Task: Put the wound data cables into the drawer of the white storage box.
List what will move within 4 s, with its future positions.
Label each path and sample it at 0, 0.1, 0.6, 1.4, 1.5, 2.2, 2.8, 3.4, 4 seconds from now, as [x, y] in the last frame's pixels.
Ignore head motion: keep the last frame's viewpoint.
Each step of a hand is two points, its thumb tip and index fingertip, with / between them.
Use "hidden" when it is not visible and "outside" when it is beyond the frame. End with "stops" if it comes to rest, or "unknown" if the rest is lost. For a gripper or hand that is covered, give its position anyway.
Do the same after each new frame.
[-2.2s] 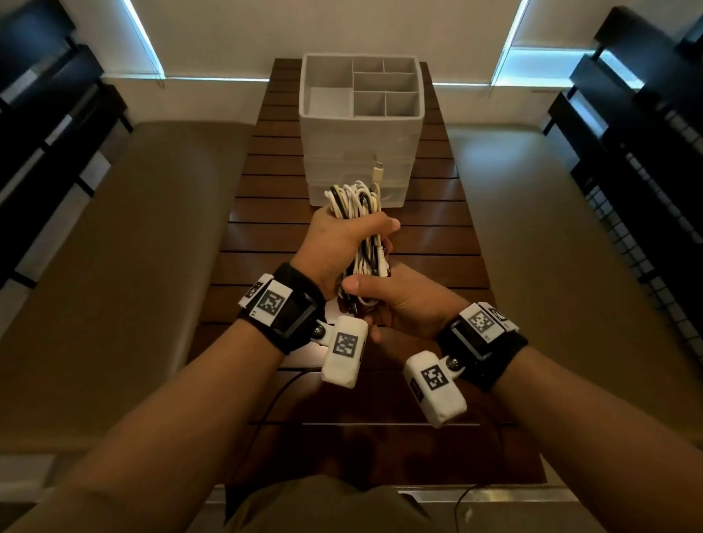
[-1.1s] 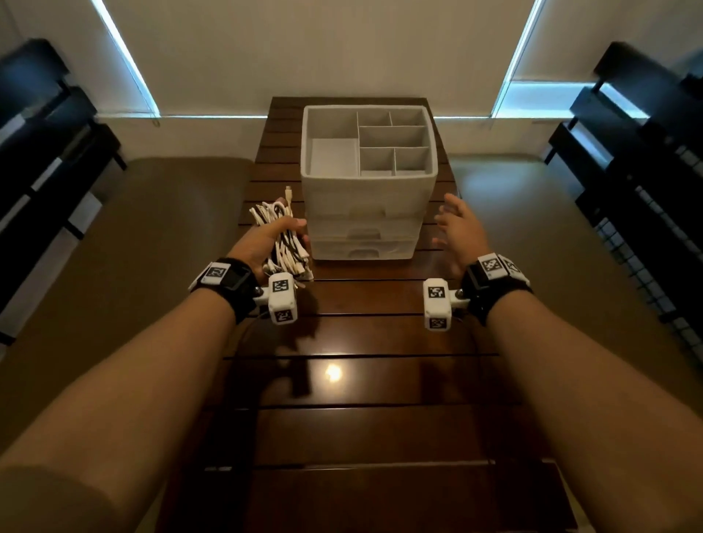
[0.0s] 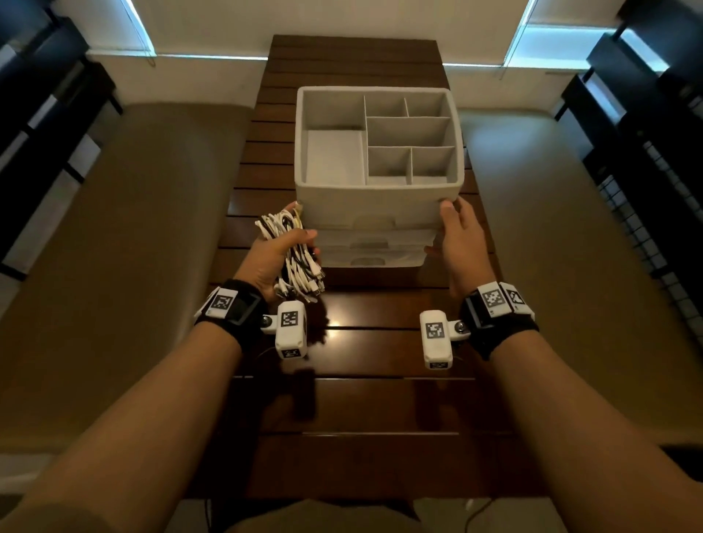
bundle of white and black data cables: [293, 254] [293, 261] [271, 217] [275, 223] [275, 222] [379, 231] [406, 278] [391, 275] [386, 272]
translucent plastic drawer: [372, 238] [372, 238] [372, 252] [373, 268] [371, 275] [373, 291] [375, 285] stops
left hand: [314, 236]/[308, 217] [313, 243]/[306, 224] [304, 189]/[299, 188] [310, 194]/[299, 194] [311, 195]/[299, 195] [398, 260]/[394, 223] [415, 293]/[412, 244] [388, 307]/[409, 233] [385, 272]/[360, 248]
right hand: [445, 203]/[439, 192] [446, 212]/[442, 200] [376, 260]/[373, 263] [373, 282]/[368, 287] [369, 297]/[364, 301] [442, 267]/[437, 283] [429, 274]/[423, 259] [425, 268]/[421, 264] [426, 264]/[424, 259]

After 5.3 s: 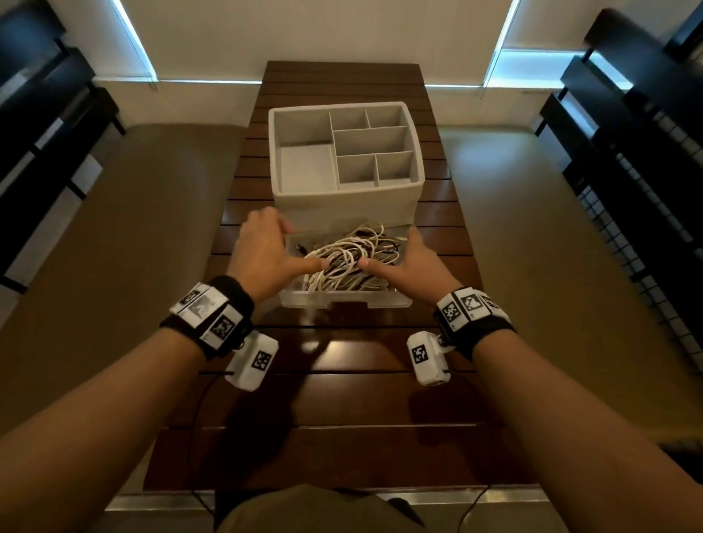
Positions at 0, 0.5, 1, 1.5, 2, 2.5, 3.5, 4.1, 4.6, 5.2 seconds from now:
bundle of white and black data cables: [348, 263] [351, 261] [353, 264] [344, 269] [352, 264] [352, 264] [351, 263] [355, 258] [351, 244] [357, 239]
translucent plastic drawer: [346, 276] [346, 278] [348, 280] [348, 281] [352, 282] [353, 272] [354, 277] [355, 271] [349, 255] [351, 254]
left hand: [326, 264]/[293, 230] [331, 262]/[295, 208] [328, 263]/[286, 213] [337, 257]/[289, 210] [316, 303]/[288, 208] [319, 291]/[285, 234] [344, 289]/[345, 249] [332, 283]/[326, 252] [315, 260]/[285, 208] [352, 271]/[356, 236]
right hand: [363, 262]/[413, 226] [367, 239]/[418, 236] [387, 234]/[389, 218] [361, 254]/[351, 249] [393, 251]/[401, 220] [414, 233]/[420, 225] [362, 265]/[357, 244] [383, 248]/[398, 243] [388, 263]/[411, 224] [373, 271]/[363, 241]

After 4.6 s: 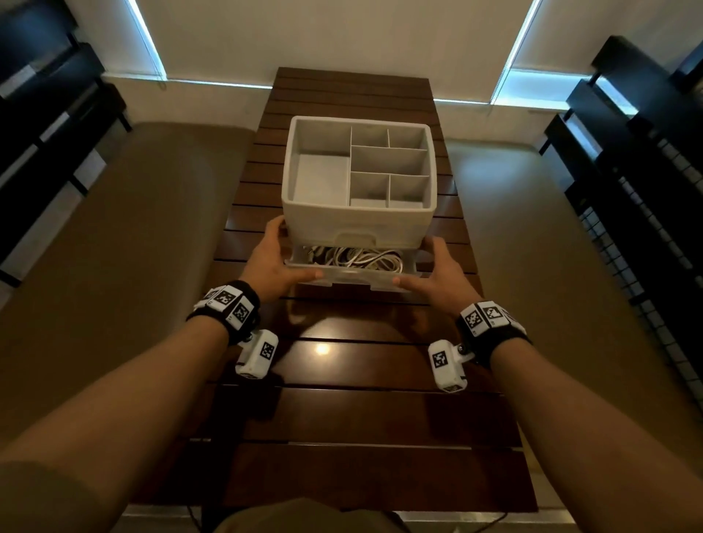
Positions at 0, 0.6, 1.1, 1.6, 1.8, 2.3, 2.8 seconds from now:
left hand: [320, 273]/[292, 218] [357, 286]/[362, 251] [316, 269]/[286, 220] [319, 252]/[299, 232] [311, 257]/[289, 227] [303, 255]/[300, 231] [298, 263]/[286, 230]
right hand: [394, 280]/[418, 241] [378, 287]/[369, 256] [400, 274]/[431, 233] [410, 258]/[416, 241] [411, 264]/[428, 238] [419, 265]/[416, 244] [413, 268]/[421, 238]

